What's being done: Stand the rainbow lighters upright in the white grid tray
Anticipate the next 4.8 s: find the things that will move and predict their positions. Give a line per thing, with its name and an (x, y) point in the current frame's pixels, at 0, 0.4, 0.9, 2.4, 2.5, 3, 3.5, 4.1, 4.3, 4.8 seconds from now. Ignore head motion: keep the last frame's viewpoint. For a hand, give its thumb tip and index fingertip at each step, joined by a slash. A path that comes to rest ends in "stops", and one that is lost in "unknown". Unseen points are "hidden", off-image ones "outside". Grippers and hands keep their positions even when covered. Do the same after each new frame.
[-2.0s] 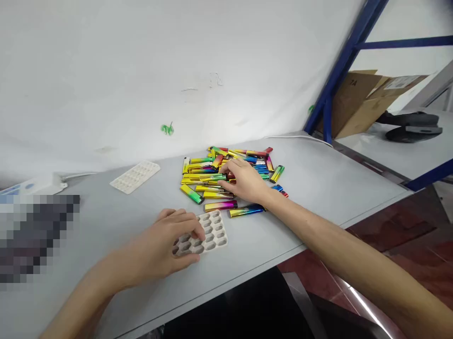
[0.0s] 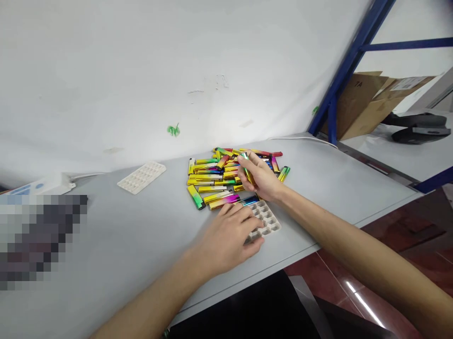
white grid tray: (256, 221) (254, 222) (250, 225) (250, 225) (250, 225) (250, 225) (254, 227) (241, 227) stops
green and gold lighter: (246, 168) (256, 163) (258, 162) (215, 211) stops
blue and gold lighter: (247, 201) (247, 201) (247, 201) (220, 197) (216, 194) (253, 161) (257, 164) (256, 165) (255, 166) (234, 192)
left hand: (262, 239)/(263, 230) (257, 223)/(255, 220) (226, 204)/(239, 206) (205, 200)/(207, 200) (202, 194)/(204, 195) (215, 199)/(218, 192) (237, 237)/(227, 194) (227, 239)/(222, 194) (208, 204)/(210, 185) (207, 207)/(218, 202)
right hand: (238, 156)/(243, 162) (253, 144)/(257, 167) (255, 146)/(258, 166) (230, 181)/(225, 182) (228, 190)/(221, 188) (244, 155)/(251, 162) (255, 145)/(257, 170) (253, 146)/(259, 171) (251, 151)/(258, 172) (233, 190)/(230, 185)

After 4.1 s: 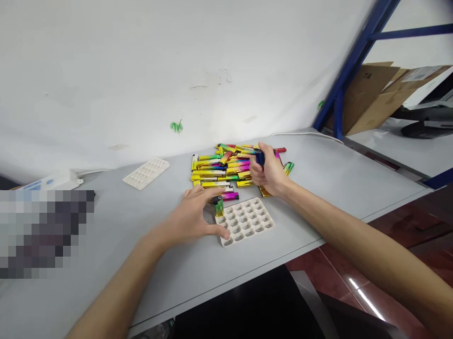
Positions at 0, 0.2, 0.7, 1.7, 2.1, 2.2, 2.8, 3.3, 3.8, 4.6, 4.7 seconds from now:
blue and gold lighter: (260, 160) (258, 161) (238, 187) (229, 201) stops
magenta and gold lighter: (226, 197) (226, 197) (226, 196) (216, 183) (221, 178) (220, 176) (252, 163) (260, 159) (259, 160) (244, 191) (241, 193)
left hand: (231, 233)/(226, 189) (212, 199)/(214, 180) (210, 202)/(221, 197) (209, 186)/(213, 186) (214, 181)/(217, 179) (214, 181)/(219, 175) (212, 192)/(218, 189) (211, 195)/(218, 192) (211, 196)/(217, 191) (204, 184)/(217, 184) (208, 187)/(221, 185)
right hand: (257, 141)/(263, 166) (255, 146)/(261, 167) (237, 185)/(234, 180) (226, 211)/(229, 199) (223, 182)/(225, 178) (224, 176)/(228, 177) (247, 144)/(247, 161) (260, 137)/(263, 165) (254, 142)/(262, 165) (240, 189)/(240, 186) (240, 193)/(240, 189)

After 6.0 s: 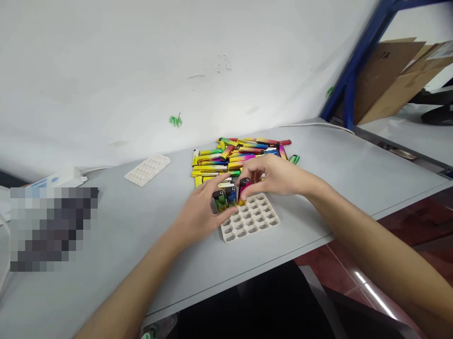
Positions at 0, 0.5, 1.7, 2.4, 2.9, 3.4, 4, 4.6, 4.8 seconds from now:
red and gold lighter: hidden hidden (287, 178) (262, 151) (262, 152) (263, 153) (248, 181) (244, 186) (245, 187)
green and gold lighter: (195, 192) (195, 192) (195, 192) hidden hidden hidden (198, 185) (189, 181) (188, 175)
left hand: (235, 207)/(229, 174) (234, 207)/(232, 177) (199, 178)/(202, 177) (203, 181)/(204, 184) (203, 182)/(205, 185) (204, 181)/(205, 185) (202, 189)/(194, 184) (195, 187)/(182, 186) (193, 177)/(184, 174)
right hand: (240, 198)/(246, 190) (238, 205)/(244, 193) (292, 172)/(295, 170) (255, 136)/(254, 143) (259, 136)/(267, 158) (258, 137)/(266, 159) (245, 178)/(245, 176) (241, 190)/(245, 179) (243, 195)/(245, 182)

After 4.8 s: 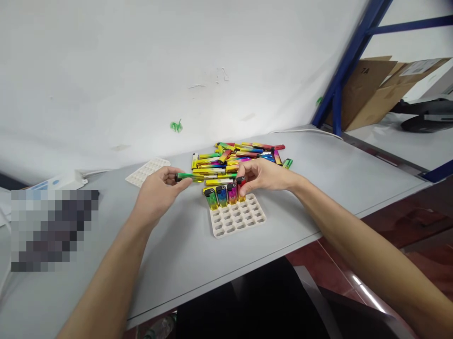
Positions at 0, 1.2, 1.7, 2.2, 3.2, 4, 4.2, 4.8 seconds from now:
green and gold lighter: (189, 176) (249, 150) (265, 149) (262, 153) (253, 182) (251, 187) stops
silver and gold lighter: (217, 182) (217, 182) (217, 182) (217, 182) (217, 182) (217, 182) (220, 182) (227, 170)
left hand: (193, 179)/(184, 176) (209, 182)/(215, 179) (202, 196)/(215, 188) (202, 197)/(217, 188) (204, 198)/(214, 188) (204, 197)/(215, 188) (202, 197)/(215, 188) (220, 180)/(213, 178)
right hand: (239, 195)/(241, 183) (246, 154)/(247, 152) (268, 127)/(266, 154) (259, 137)/(266, 160) (250, 178)/(251, 171) (252, 193)/(254, 182) (248, 175)/(243, 175) (232, 169)/(231, 167)

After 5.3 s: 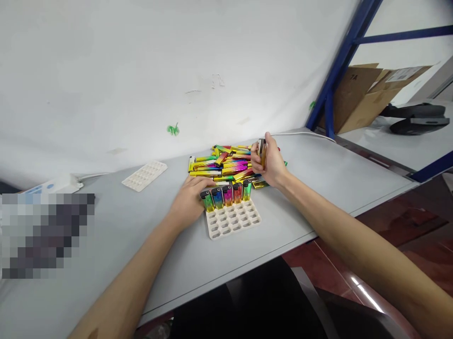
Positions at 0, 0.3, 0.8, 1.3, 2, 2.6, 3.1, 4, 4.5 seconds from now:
silver and gold lighter: (262, 153) (253, 159) (254, 159) (246, 160) (209, 206) stops
blue and gold lighter: hidden hidden hidden hidden (260, 185) (260, 185) (266, 169) (254, 151) (254, 148)
left hand: (201, 197)/(216, 187) (200, 198)/(216, 187) (202, 197)/(215, 188) (199, 188)/(210, 184) (204, 194)/(212, 196) (203, 195)/(215, 191) (201, 197)/(211, 193) stops
right hand: (261, 131)/(258, 149) (249, 149)/(254, 165) (249, 148)/(254, 164) (244, 147)/(248, 160) (208, 212)/(208, 201) (262, 176)/(259, 174) (268, 160)/(273, 159) (253, 134)/(247, 148) (248, 139)/(247, 139)

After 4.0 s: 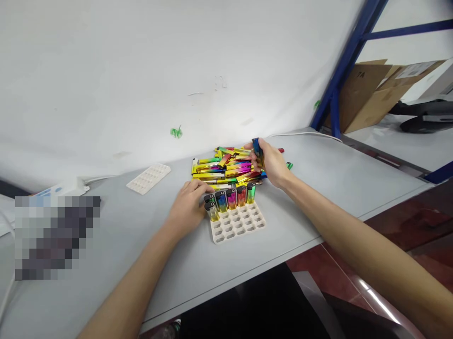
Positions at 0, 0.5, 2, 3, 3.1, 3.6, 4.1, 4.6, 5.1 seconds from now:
blue and gold lighter: (258, 153) (259, 150) (255, 155) (223, 205) stops
silver and gold lighter: (221, 186) (221, 186) (221, 186) (210, 190) (209, 191) (200, 179) (235, 145) (263, 156) (263, 163)
left hand: (201, 205)/(214, 194) (200, 205)/(213, 195) (203, 204)/(214, 192) (204, 198)/(209, 192) (205, 197)/(210, 195) (197, 178)/(204, 175) (201, 179)/(205, 181) (207, 189)/(209, 193) (205, 197)/(211, 196)
right hand: (257, 135)/(251, 149) (252, 141)/(250, 141) (254, 142)/(248, 153) (223, 213)/(223, 206) (221, 212)/(226, 207) (218, 165)/(217, 164) (239, 137)/(239, 141) (265, 135)/(257, 146) (258, 144)/(260, 166)

